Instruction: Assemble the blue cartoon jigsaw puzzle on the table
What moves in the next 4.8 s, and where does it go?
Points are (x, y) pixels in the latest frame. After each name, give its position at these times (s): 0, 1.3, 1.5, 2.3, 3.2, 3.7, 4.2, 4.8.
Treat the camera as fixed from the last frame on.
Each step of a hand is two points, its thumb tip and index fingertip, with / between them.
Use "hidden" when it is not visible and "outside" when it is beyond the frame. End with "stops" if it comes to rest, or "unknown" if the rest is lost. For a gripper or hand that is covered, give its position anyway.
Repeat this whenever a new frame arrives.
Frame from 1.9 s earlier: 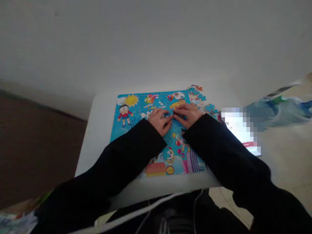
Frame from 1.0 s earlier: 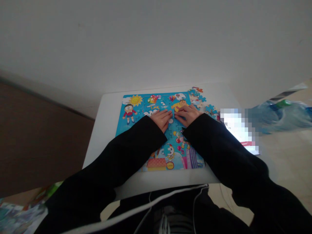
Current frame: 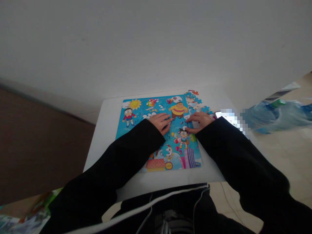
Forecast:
blue jigsaw piece with white patch: (187, 123) (178, 122) (177, 123) (177, 122) (178, 121) stops
left hand: (170, 124)/(172, 119) (173, 128)/(174, 125) (173, 126)/(172, 126) (174, 129)/(176, 124) (174, 130)/(176, 123) (173, 130)/(176, 124) (174, 134)/(176, 125) (174, 134)/(178, 123)
right hand: (185, 128)/(186, 122) (180, 123)/(181, 121) (180, 123)/(181, 120) (179, 123)/(179, 122) (180, 123)/(177, 117) (181, 122)/(179, 118) (186, 121)/(180, 115) (183, 122)/(178, 118)

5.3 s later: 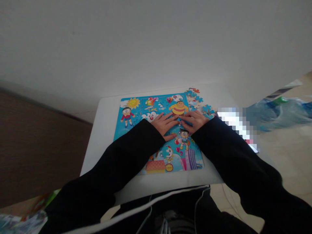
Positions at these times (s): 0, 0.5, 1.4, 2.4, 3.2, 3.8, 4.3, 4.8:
right hand: (183, 120)/(179, 117) (184, 119)/(181, 115) (184, 121)/(183, 123) (179, 124)/(179, 121) (178, 123)/(179, 121) (179, 125)/(181, 120) (181, 125)/(181, 118) (177, 124)/(181, 120)

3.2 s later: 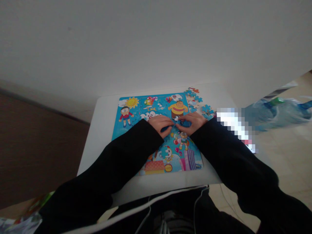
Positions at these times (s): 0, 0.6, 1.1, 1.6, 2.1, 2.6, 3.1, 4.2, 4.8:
left hand: (172, 127)/(174, 125) (169, 122)/(170, 122) (170, 125)/(172, 123) (172, 124)/(171, 123) (172, 123)/(171, 121) (172, 124)/(173, 122) (180, 122)/(180, 120) (176, 122)/(176, 120) (179, 127)/(177, 119)
right hand: (177, 123)/(178, 121) (178, 125)/(180, 120) (180, 125)/(180, 118) (176, 124)/(180, 120) (176, 123)/(178, 121) (188, 112)/(187, 112) (186, 113)/(185, 114) (186, 114)/(184, 114) (177, 125)/(176, 118)

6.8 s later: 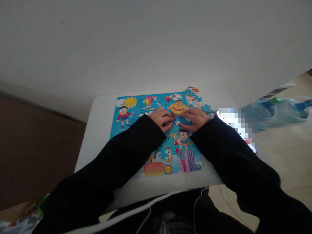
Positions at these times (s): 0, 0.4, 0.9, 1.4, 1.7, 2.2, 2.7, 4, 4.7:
left hand: (173, 122)/(174, 121) (174, 123)/(176, 120) (174, 122)/(177, 120) (173, 123)/(177, 121) (171, 120)/(174, 118) (168, 118)/(171, 116) stops
right hand: (179, 122)/(179, 115) (180, 122)/(177, 115) (181, 121)/(177, 116) (180, 122)/(176, 117) (182, 121)/(177, 119) (208, 106)/(203, 105) (194, 118)/(195, 113) (202, 123)/(202, 115) (202, 120)/(200, 112)

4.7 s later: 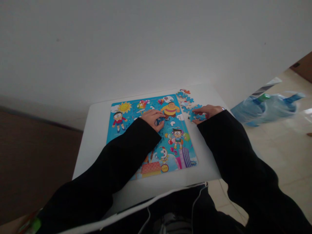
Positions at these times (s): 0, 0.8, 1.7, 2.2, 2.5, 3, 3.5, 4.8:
sky-blue jigsaw piece: (195, 116) (169, 104) (173, 100) (168, 105) (171, 102) (178, 114) (183, 127) (184, 130)
left hand: (163, 121)/(165, 117) (163, 123)/(166, 117) (164, 122)/(166, 116) (164, 123)/(166, 116) (164, 123)/(166, 116) (163, 121)/(164, 116) (119, 162)/(125, 147) (188, 159)/(183, 141)
right hand: (194, 119)/(193, 112) (171, 106)/(167, 105) (176, 99)/(172, 99) (165, 108)/(168, 103) (170, 101)/(172, 98) (179, 115)/(177, 110) (183, 127)/(184, 122) (184, 128)/(185, 126)

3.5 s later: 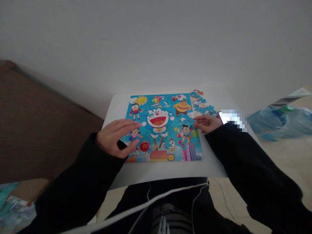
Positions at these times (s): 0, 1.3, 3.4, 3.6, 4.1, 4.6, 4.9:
sky-blue jigsaw piece: (192, 123) (192, 127) (191, 126) (191, 126) (194, 125) (191, 128) (187, 130)
left hand: (135, 141)/(141, 129) (194, 153)/(190, 137) (259, 207)/(267, 228) (205, 178)/(196, 181) (172, 163)/(173, 157) (172, 159)/(171, 148) (172, 160)/(172, 149)
right hand: (192, 124)/(193, 119) (193, 125)/(193, 124) (190, 134)/(189, 121) (191, 135)/(190, 122) (194, 126)/(196, 121) (192, 129)/(194, 125) (190, 130)/(189, 128)

